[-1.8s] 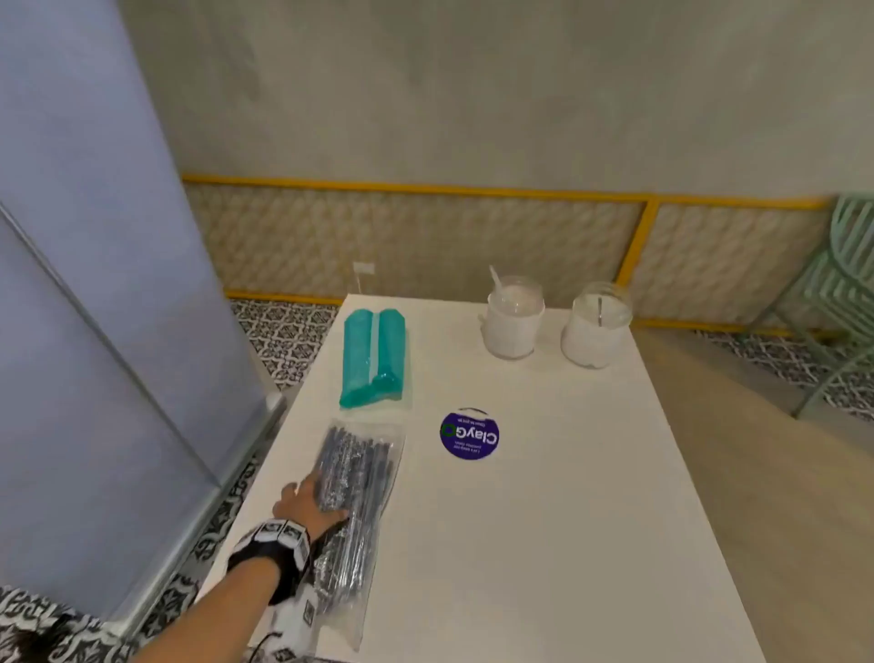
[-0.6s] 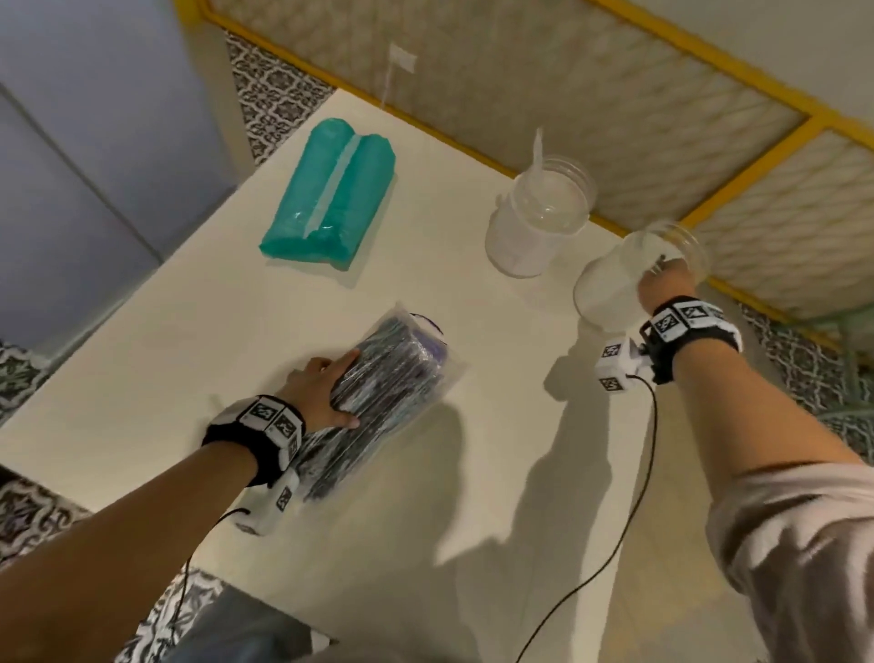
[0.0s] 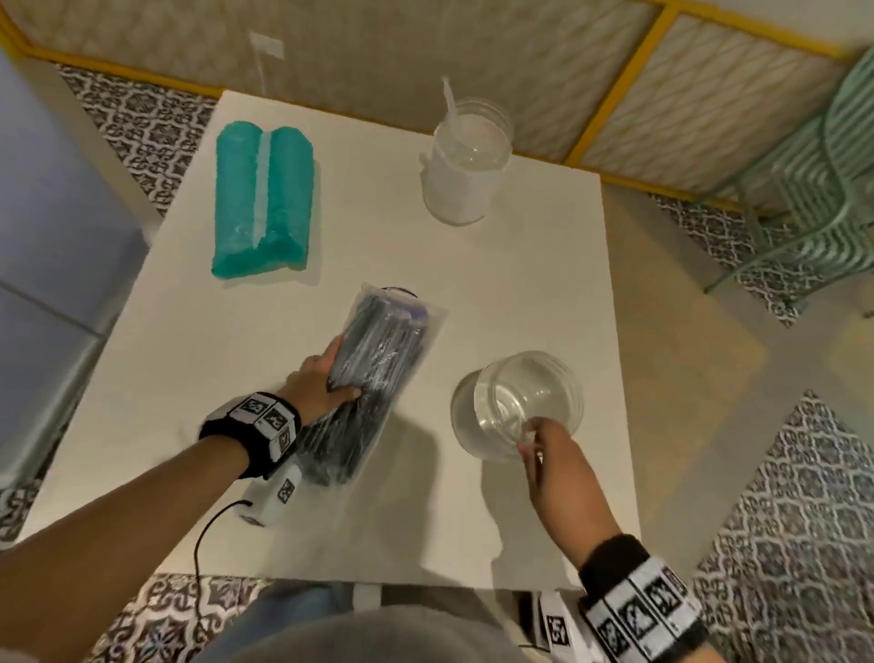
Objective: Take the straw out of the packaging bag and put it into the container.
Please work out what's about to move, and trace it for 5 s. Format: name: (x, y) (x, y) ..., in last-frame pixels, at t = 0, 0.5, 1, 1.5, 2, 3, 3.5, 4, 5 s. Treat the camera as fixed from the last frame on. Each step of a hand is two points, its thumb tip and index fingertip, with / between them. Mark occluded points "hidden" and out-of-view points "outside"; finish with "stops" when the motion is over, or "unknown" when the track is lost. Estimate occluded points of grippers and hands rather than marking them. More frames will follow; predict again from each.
clear plastic packaging bag: (366, 383) (350, 400) (304, 411) (310, 412) (266, 427) (315, 418) (312, 409) (313, 421) (355, 425)
clear jar with white label: (516, 406) (514, 430) stops
bundle of wrapped black straws: hidden hidden hidden hidden hidden hidden (309, 413) (284, 372) (521, 388)
left hand: (367, 388)/(340, 336) (326, 405)/(313, 375) (210, 505)/(221, 435) (175, 450)/(180, 474) (103, 460)/(127, 447) (221, 486)/(206, 395) (227, 488)/(200, 397) (233, 474)/(217, 393) (305, 490)/(253, 425)
right hand: (523, 443)/(520, 425) (362, 473)/(332, 443) (300, 388)/(307, 395) (177, 434)/(169, 425) (372, 371)/(374, 377) (409, 377)/(410, 370) (269, 463)/(261, 403) (301, 403)/(292, 370) (497, 410)/(535, 344)

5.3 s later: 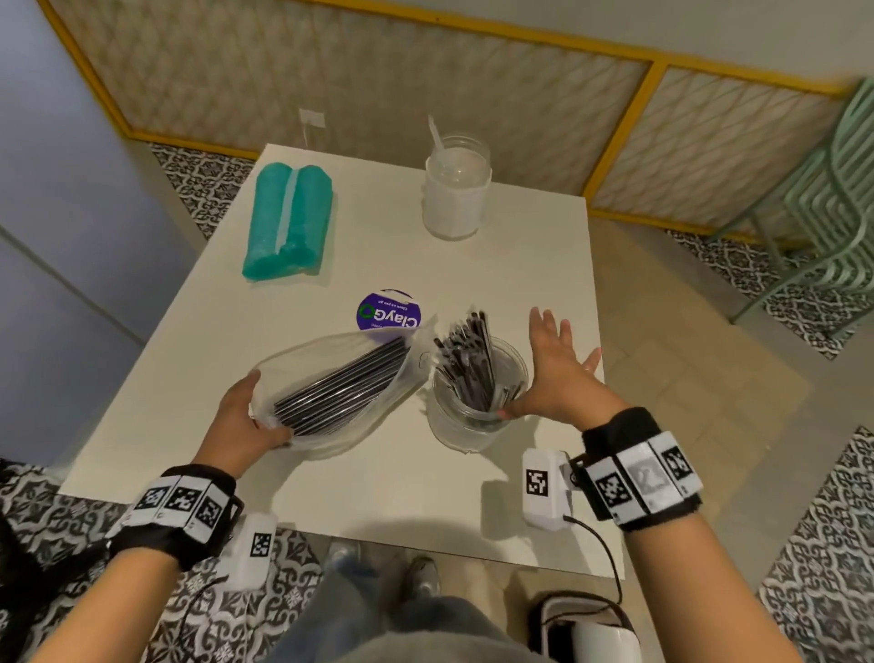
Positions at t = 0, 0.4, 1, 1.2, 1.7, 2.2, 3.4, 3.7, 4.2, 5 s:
clear plastic packaging bag: (341, 387) (341, 394) (323, 394) (310, 397) (283, 383) (323, 398) (323, 398) (336, 395) (324, 382) (283, 393)
bundle of wrapped black straws: hidden (327, 388) (330, 390) (314, 369) (339, 292) (638, 338) (491, 370) hidden hidden hidden
bundle of wrapped black straws: hidden hidden hidden hidden (323, 369) (323, 369) (323, 369) (323, 369) (323, 369) (286, 386)
left hand: (287, 432)/(257, 372) (273, 439)/(259, 377) (238, 440)/(228, 368) (236, 430)/(226, 365) (238, 442)/(246, 395) (429, 456)/(417, 391) (491, 440)/(455, 350) (330, 480)/(339, 468) (274, 443)/(293, 412) (145, 322)/(145, 292)
right hand: (497, 414)/(537, 308) (311, 406)/(297, 378) (299, 415)/(295, 391) (289, 389)/(283, 364) (285, 286)/(316, 279) (586, 332)/(599, 324) (465, 395)/(503, 349) (499, 383)/(527, 364) (321, 433)/(318, 434) (267, 396)/(270, 389)

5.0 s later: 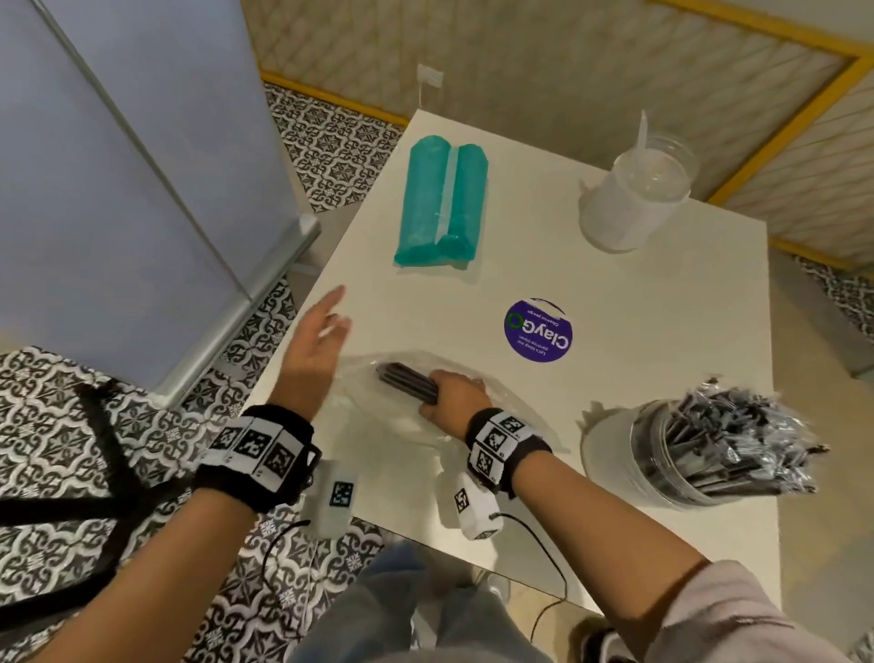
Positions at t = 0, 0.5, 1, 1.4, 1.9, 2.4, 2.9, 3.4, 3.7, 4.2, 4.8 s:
clear plastic packaging bag: (437, 403) (409, 381) (420, 312) (460, 380) (493, 420) (493, 420) (493, 420) (493, 420) (485, 410) (430, 376) (331, 368)
clear jar with white label: (649, 455) (649, 455) (649, 455) (649, 455) (669, 482) (672, 463) (693, 483) (709, 500) (738, 507) (684, 488) (754, 538)
bundle of wrapped black straws: (423, 387) (413, 360) (651, 286) (676, 380) outside (737, 446) (721, 438) hidden hidden hidden hidden
left hand: (348, 323)/(345, 287) (370, 338)/(376, 342) (373, 347)/(379, 351) (424, 446)/(415, 410) (751, 530)/(671, 376) (731, 510)/(662, 380) (746, 526)/(669, 391) (744, 512)/(675, 385) (552, 469)/(560, 397) (419, 460)/(436, 420) (350, 450)/(342, 391)
right hand: (424, 405)/(426, 396) (403, 398)/(398, 372) (639, 263)/(651, 259) (668, 366)/(681, 358) outside (768, 492)/(856, 455) (786, 475)/(805, 440) (710, 487)/(776, 426) (689, 529)/(840, 502) (641, 496)/(743, 487) (714, 548)/(832, 594)

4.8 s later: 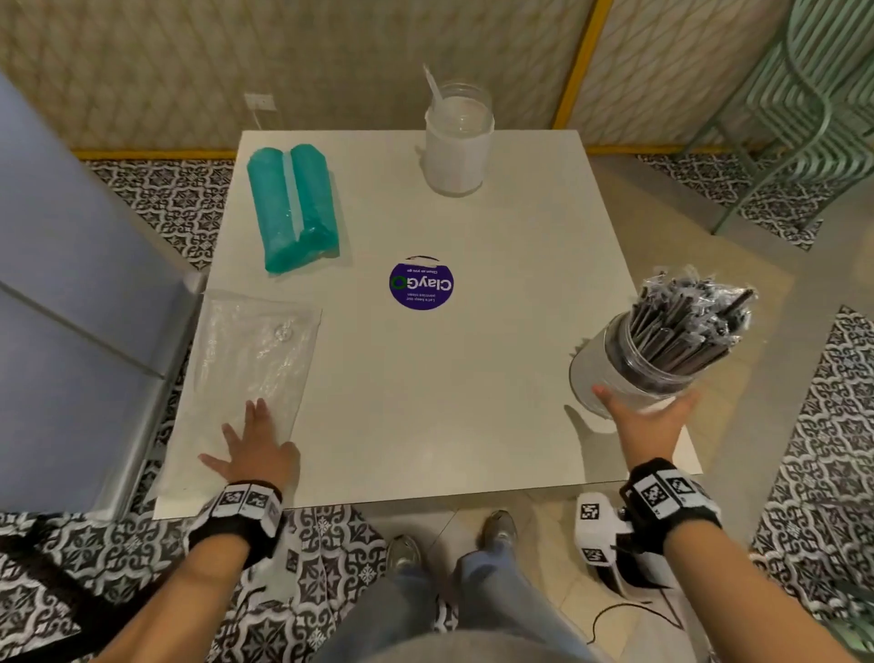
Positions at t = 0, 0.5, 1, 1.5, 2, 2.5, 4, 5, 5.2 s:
teal plastic packaging bag: (294, 206) (294, 206) (303, 194) (383, 249) (388, 376) (366, 405) (386, 433) (390, 414) (388, 414)
clear jar with white label: (457, 139) (457, 139) (456, 131) (498, 256) (505, 351) stops
bundle of wrapped clear straws: hidden hidden hidden hidden hidden hidden (399, 380) (603, 266) (531, 314)
left hand: (284, 450)/(256, 402) (353, 246)/(334, 217) (321, 205)/(266, 205) (395, 279)/(362, 269) (393, 438)/(355, 389) (372, 451)/(349, 392) (384, 436)/(361, 383) (379, 424)/(359, 385) (382, 424)/(359, 386)
right hand: (597, 385)/(688, 379) (448, 239)/(476, 215) (460, 125)/(457, 131) (511, 285)/(502, 280) (394, 391)/(447, 272) (365, 434)/(373, 399) (397, 363)/(405, 330) (587, 204)/(629, 177) (510, 293)/(540, 272)

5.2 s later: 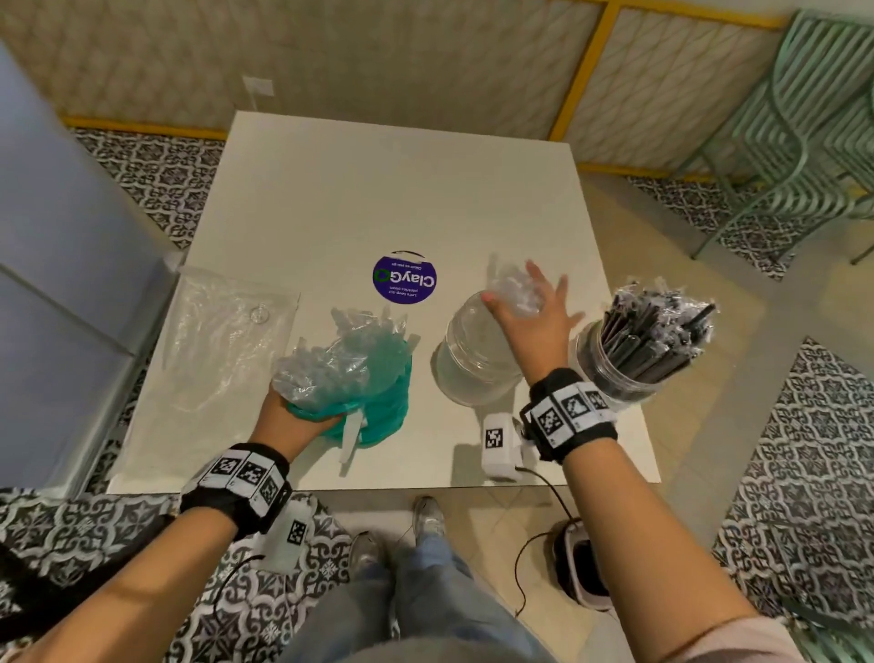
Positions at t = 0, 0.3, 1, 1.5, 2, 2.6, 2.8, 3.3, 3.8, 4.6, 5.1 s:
teal plastic packaging bag: (358, 401) (353, 400) (351, 413) (355, 409) (359, 408) (351, 395) (352, 396) (345, 397) (339, 407) (327, 373) (327, 373)
clear jar with white label: (482, 350) (482, 350) (482, 350) (482, 350) (482, 350) (482, 350) (482, 350) (482, 350) (482, 350) (496, 324) (481, 323)
bundle of wrapped clear straws: (503, 308) (486, 301) (460, 302) (460, 302) (460, 302) (460, 302) (460, 302) (460, 302) (460, 302) hidden hidden
bundle of wrapped clear straws: hidden hidden (341, 361) (367, 341) (374, 312) (363, 301) (377, 293) (403, 277) (509, 176) (593, 233) (494, 289)
left hand: (351, 411)/(331, 370) (347, 413)/(331, 375) (339, 422)/(318, 378) (342, 414)/(329, 378) (347, 411)/(335, 370) (351, 374)/(341, 343) (341, 367)/(334, 349) (337, 362)/(323, 342) (338, 359)/(311, 308) (509, 367)/(442, 265) (504, 350)/(474, 296)
right hand: (488, 289)/(518, 272) (474, 308)/(537, 277) (325, 408)/(335, 334) (338, 369)/(354, 319) (354, 326)/(369, 279) (342, 322)/(357, 276) (357, 303)/(374, 260) (369, 270)/(394, 231) (513, 132)/(549, 87) (609, 186)/(634, 166) (477, 296)/(499, 273)

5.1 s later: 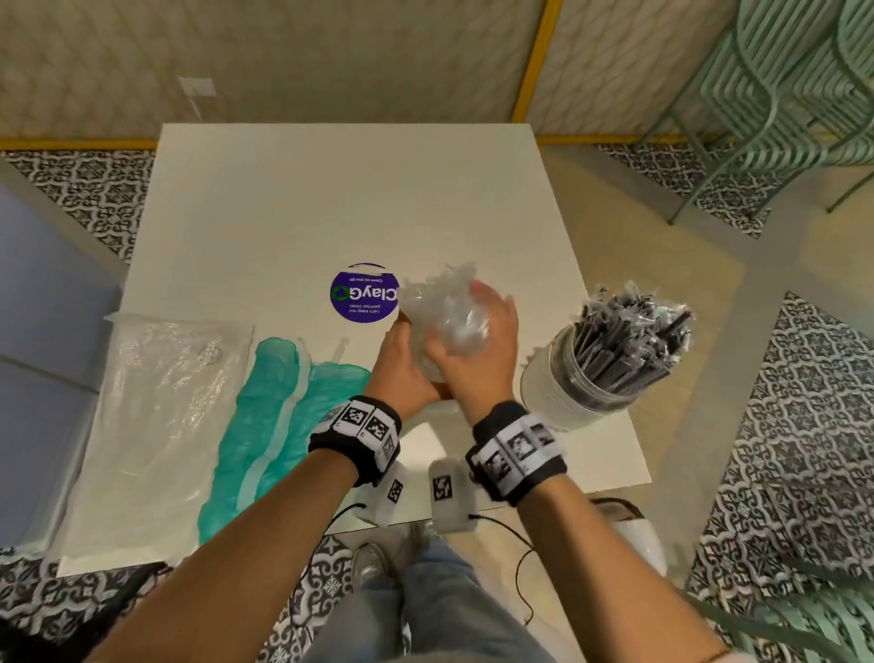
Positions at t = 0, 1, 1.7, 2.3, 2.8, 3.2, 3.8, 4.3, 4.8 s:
teal plastic packaging bag: (280, 424) (297, 434) (286, 460) (289, 467) (295, 446) (236, 413) (249, 419) stops
clear jar with white label: (437, 358) (416, 380) (416, 380) (416, 380) (416, 380) (416, 380) (437, 364) (442, 348) (442, 346)
bundle of wrapped clear straws: hidden hidden (301, 402) (306, 392) (327, 293) (389, 333) (554, 313) (548, 252) (470, 302)
left hand: (472, 373)/(436, 315) (323, 445)/(284, 409) (318, 439)/(318, 421) (303, 452)/(300, 452) (297, 450)/(251, 409) (223, 410)/(139, 377) (461, 419)/(391, 310) (474, 379)/(432, 317) (464, 379)/(433, 322)
right hand: (430, 327)/(452, 297) (369, 398)/(393, 336) (268, 452)/(321, 349) (255, 414)/(283, 397) (270, 285)/(296, 253) (339, 313)/(371, 280) (533, 261)/(563, 248) (532, 196)/(556, 191) (422, 319)/(473, 264)

